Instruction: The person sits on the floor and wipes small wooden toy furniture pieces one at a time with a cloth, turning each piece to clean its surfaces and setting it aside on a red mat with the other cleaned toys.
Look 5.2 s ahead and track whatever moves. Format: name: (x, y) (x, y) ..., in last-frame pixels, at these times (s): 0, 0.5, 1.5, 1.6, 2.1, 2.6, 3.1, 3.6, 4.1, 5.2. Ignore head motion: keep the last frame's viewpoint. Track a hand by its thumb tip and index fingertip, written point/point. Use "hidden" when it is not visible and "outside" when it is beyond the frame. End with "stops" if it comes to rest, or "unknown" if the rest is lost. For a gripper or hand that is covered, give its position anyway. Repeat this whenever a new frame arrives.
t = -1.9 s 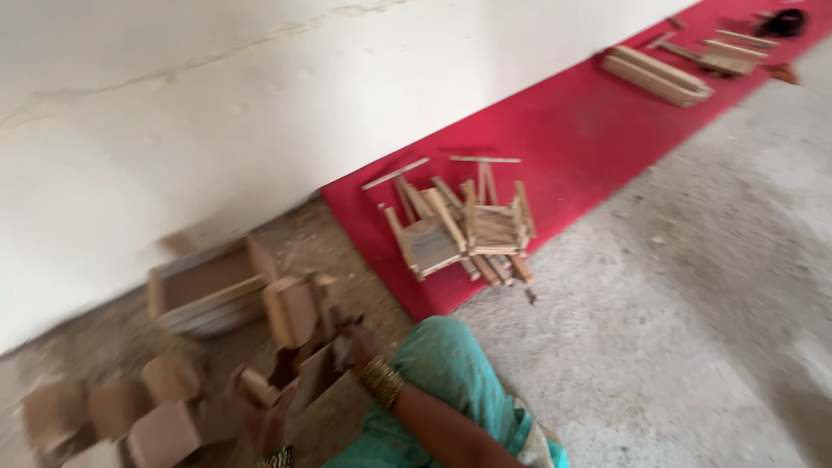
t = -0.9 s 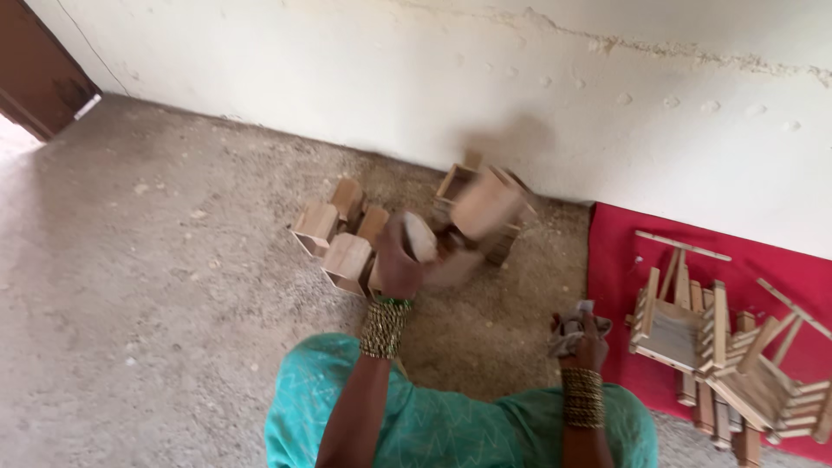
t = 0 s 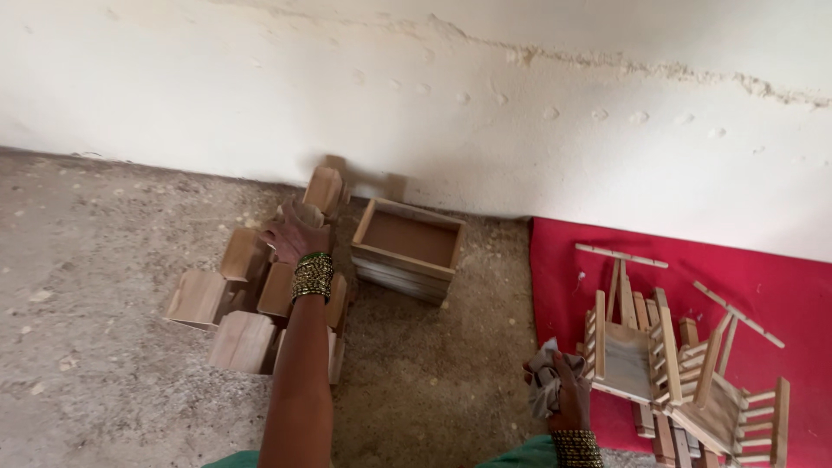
wooden toy truck: (315, 204) (319, 222) stops
small grey wiping cloth: (545, 378) (545, 379) (614, 358) (608, 357) (416, 431) (439, 346) (426, 321) (410, 332) (479, 283) (480, 313)
wooden toy cart with T-shaped yoke: (629, 356) (629, 356) (613, 324) (609, 320) (434, 340) (444, 358) (420, 337) (412, 331) (448, 375) (477, 387)
left hand: (335, 217)/(290, 198) (338, 230)/(289, 203) (420, 361)/(406, 322) (440, 371)/(429, 329) (371, 327)/(403, 322) (379, 333)/(409, 319) (355, 328)/(385, 311) (344, 331)/(381, 312) (394, 354)/(414, 339) (422, 353)/(438, 332)
right hand: (559, 354)/(547, 351) (549, 357)/(543, 356) (599, 335)/(592, 350) (589, 336)/(582, 346) (385, 418)/(403, 402) (414, 365)/(449, 332) (396, 376)/(416, 334) (379, 403)/(396, 353) (441, 332)/(469, 299) (452, 348)/(466, 320)

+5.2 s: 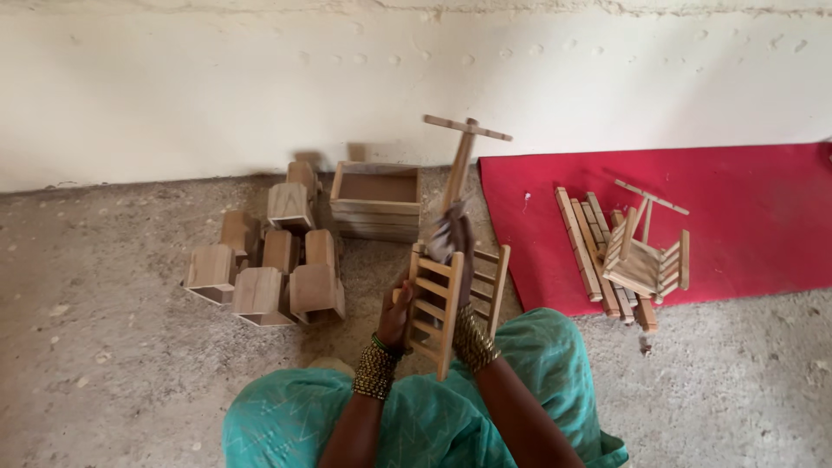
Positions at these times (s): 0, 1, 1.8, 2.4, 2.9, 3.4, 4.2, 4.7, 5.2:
small grey wiping cloth: (443, 237) (405, 238) (457, 296) (466, 302) (454, 305) (515, 266) (557, 271) (655, 268) (637, 261)
wooden toy cart with T-shaped yoke: (452, 292) (409, 246) (435, 239) (424, 249) (423, 250) (170, 283) (176, 361) stops
left hand: (405, 282)/(415, 266) (348, 254)/(378, 243) (386, 250)/(390, 231) (404, 272)/(391, 251) (397, 263)/(382, 240) (158, 305)/(117, 279) (166, 354)/(134, 351) unknown
right hand: (427, 269)/(434, 246) (416, 298)/(401, 271) (469, 266)/(461, 261) (448, 294)/(455, 284) (441, 301)/(448, 281) (504, 262)/(509, 260) (547, 265)/(556, 259) (632, 259)/(665, 260) (633, 242)/(635, 250)

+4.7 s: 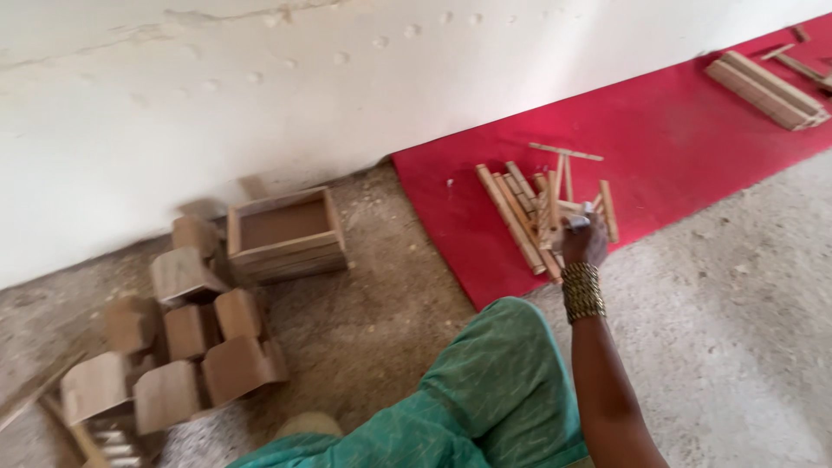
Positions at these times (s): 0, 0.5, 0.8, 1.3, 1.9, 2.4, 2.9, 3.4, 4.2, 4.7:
small grey wiping cloth: (580, 218) (563, 216) (514, 247) (373, 377) (328, 235) (378, 232) (391, 228) (367, 246) (322, 279) (315, 248)
wooden toy cart with T-shaped yoke: (576, 218) (567, 209) (489, 204) (332, 312) (379, 317) (400, 331) (399, 328) (345, 302) (361, 311) (371, 321)
right hand: (558, 216)/(586, 209) (554, 199)/(558, 205) (499, 234)/(507, 228) (367, 380)/(362, 350) (342, 277)/(328, 246) (362, 222)/(379, 187) (378, 218)/(380, 199) (335, 328)/(324, 301) (323, 326)/(313, 296) (320, 291)/(323, 261)

